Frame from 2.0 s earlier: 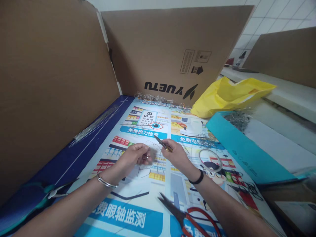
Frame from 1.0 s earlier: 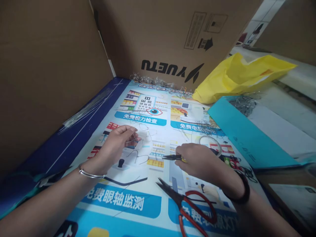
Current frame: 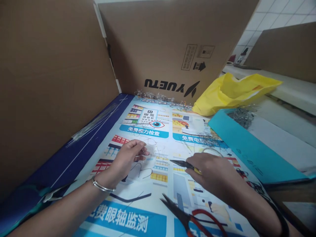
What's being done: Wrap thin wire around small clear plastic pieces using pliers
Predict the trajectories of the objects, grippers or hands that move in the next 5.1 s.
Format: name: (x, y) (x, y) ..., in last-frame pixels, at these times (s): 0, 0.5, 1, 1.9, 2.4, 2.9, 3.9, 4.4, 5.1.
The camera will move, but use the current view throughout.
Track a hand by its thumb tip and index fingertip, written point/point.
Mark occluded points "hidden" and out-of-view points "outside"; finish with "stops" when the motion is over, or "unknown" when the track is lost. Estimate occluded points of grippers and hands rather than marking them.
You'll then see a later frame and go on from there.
yellow-handled needle-nose pliers: (186, 165) (174, 148) (167, 149) (167, 155) (171, 153) (174, 152) (176, 153) (174, 156) (173, 150)
thin bent silver wire piece: (150, 153) (150, 152) (151, 157) (152, 164) (156, 163) (157, 160) (159, 162) (160, 163) (161, 161)
left hand: (146, 142)/(145, 147) (148, 145)/(142, 145) (150, 146)/(152, 151) (155, 156)/(153, 164) (153, 155)/(152, 157) (154, 155)/(148, 150) (152, 152)/(152, 159) (155, 159)/(155, 160) (157, 159)/(156, 163)
right hand: (190, 168)/(192, 170) (176, 150)/(178, 151) (171, 152)/(172, 153) (167, 160)/(166, 161) (168, 156)/(168, 160) (172, 155)/(170, 156) (173, 156)/(171, 156) (171, 158)/(171, 159) (170, 153)/(169, 158)

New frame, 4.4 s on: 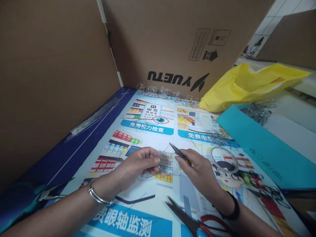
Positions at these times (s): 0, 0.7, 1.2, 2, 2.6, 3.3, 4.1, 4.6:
yellow-handled needle-nose pliers: (181, 155) (181, 149) (171, 154) (178, 152) (179, 152) (181, 152) (183, 151) (183, 152)
left hand: (160, 159)/(159, 160) (162, 158)/(161, 162) (167, 160)/(164, 162) (165, 170)/(164, 163) (163, 163)/(160, 165) (161, 161)/(160, 164) (159, 159)/(158, 162) (160, 159)/(158, 162)
right hand: (178, 157)/(177, 158) (177, 152)/(175, 157) (167, 160)/(165, 162) (173, 157)/(172, 158) (174, 156)/(173, 159) (176, 155)/(173, 158) (179, 155)/(177, 157) (179, 155)/(176, 157)

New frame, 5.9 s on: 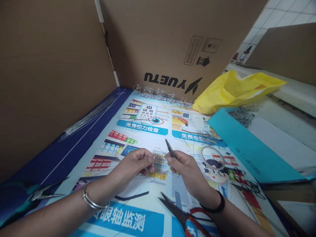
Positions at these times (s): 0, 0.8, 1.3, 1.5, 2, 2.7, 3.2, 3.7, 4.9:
yellow-handled needle-nose pliers: (172, 153) (172, 154) (172, 155) (171, 156) (169, 159) (169, 161) (172, 160) (172, 159) (170, 161)
thin bent silver wire piece: (160, 162) (160, 163) (160, 164) (160, 164) (159, 165) (159, 167) (159, 166) (159, 168) (159, 171)
left hand: (155, 159)/(153, 163) (157, 161)/(154, 165) (156, 162)/(154, 166) (157, 162)/(153, 165) (156, 164)/(153, 164) (157, 164)/(153, 165) (157, 164)/(151, 165) (157, 167)/(152, 167) (159, 163)/(154, 168)
right hand: (168, 157)/(166, 160) (167, 158)/(168, 163) (167, 159)/(168, 164) (167, 160)/(169, 166) (165, 163)/(172, 171) (165, 164)/(171, 171) (171, 162)/(170, 165) (175, 160)/(171, 159) (172, 163)/(168, 163)

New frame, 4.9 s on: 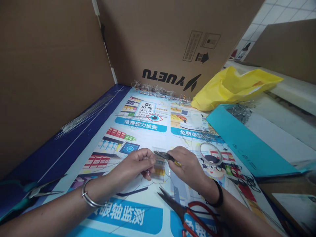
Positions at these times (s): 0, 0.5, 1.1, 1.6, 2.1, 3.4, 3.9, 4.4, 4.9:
right hand: (171, 159)/(167, 159) (171, 158)/(167, 160) (170, 159)/(167, 161) (171, 159)/(166, 159) (170, 158)/(166, 159) (172, 160)/(173, 163) (175, 159)/(173, 159) stops

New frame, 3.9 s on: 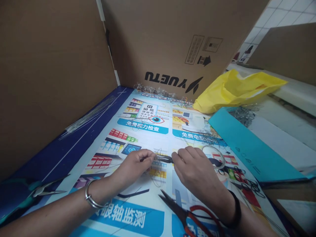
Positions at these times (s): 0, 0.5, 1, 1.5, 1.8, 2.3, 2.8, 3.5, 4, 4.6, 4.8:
left hand: (156, 157)/(154, 165) (157, 157)/(153, 168) (156, 160)/(153, 169) (157, 160)/(155, 168) (156, 158)/(153, 167) (155, 154)/(152, 162) (154, 154)/(153, 163) (159, 160)/(155, 164) (161, 162)/(156, 166) (157, 155)/(154, 161) (157, 154)/(154, 160)
right hand: (177, 161)/(175, 161) (175, 162)/(174, 162) (174, 162)/(173, 162) (174, 163)/(174, 166) (174, 162)/(173, 164) (175, 161)/(173, 159) (176, 158)/(174, 159) (176, 160)/(176, 163) (176, 164)/(176, 167) (172, 163)/(173, 168) (167, 164)/(170, 170)

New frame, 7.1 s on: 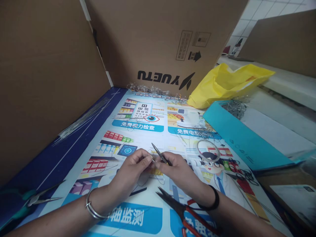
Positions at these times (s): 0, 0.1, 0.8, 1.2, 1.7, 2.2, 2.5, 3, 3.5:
yellow-handled needle-nose pliers: (163, 157) (163, 157) (164, 154) (163, 155) (161, 149) stops
thin bent silver wire piece: (153, 163) (153, 162) (154, 166) (154, 166) (154, 163) (153, 161) (152, 157) stops
left hand: (153, 156)/(151, 162) (152, 156)/(151, 162) (153, 156)/(150, 155) (151, 157)/(155, 156) (152, 160)/(156, 160) (154, 147)/(155, 151) (152, 144)/(152, 148) (150, 143)/(150, 146) (150, 146)/(151, 149)
right hand: (157, 163)/(159, 167) (156, 164)/(160, 168) (159, 162)/(163, 167) (159, 161)/(163, 165) (156, 155)/(159, 159) (154, 154)/(160, 157) (155, 150)/(159, 156) (155, 155)/(155, 157) (156, 154)/(157, 157)

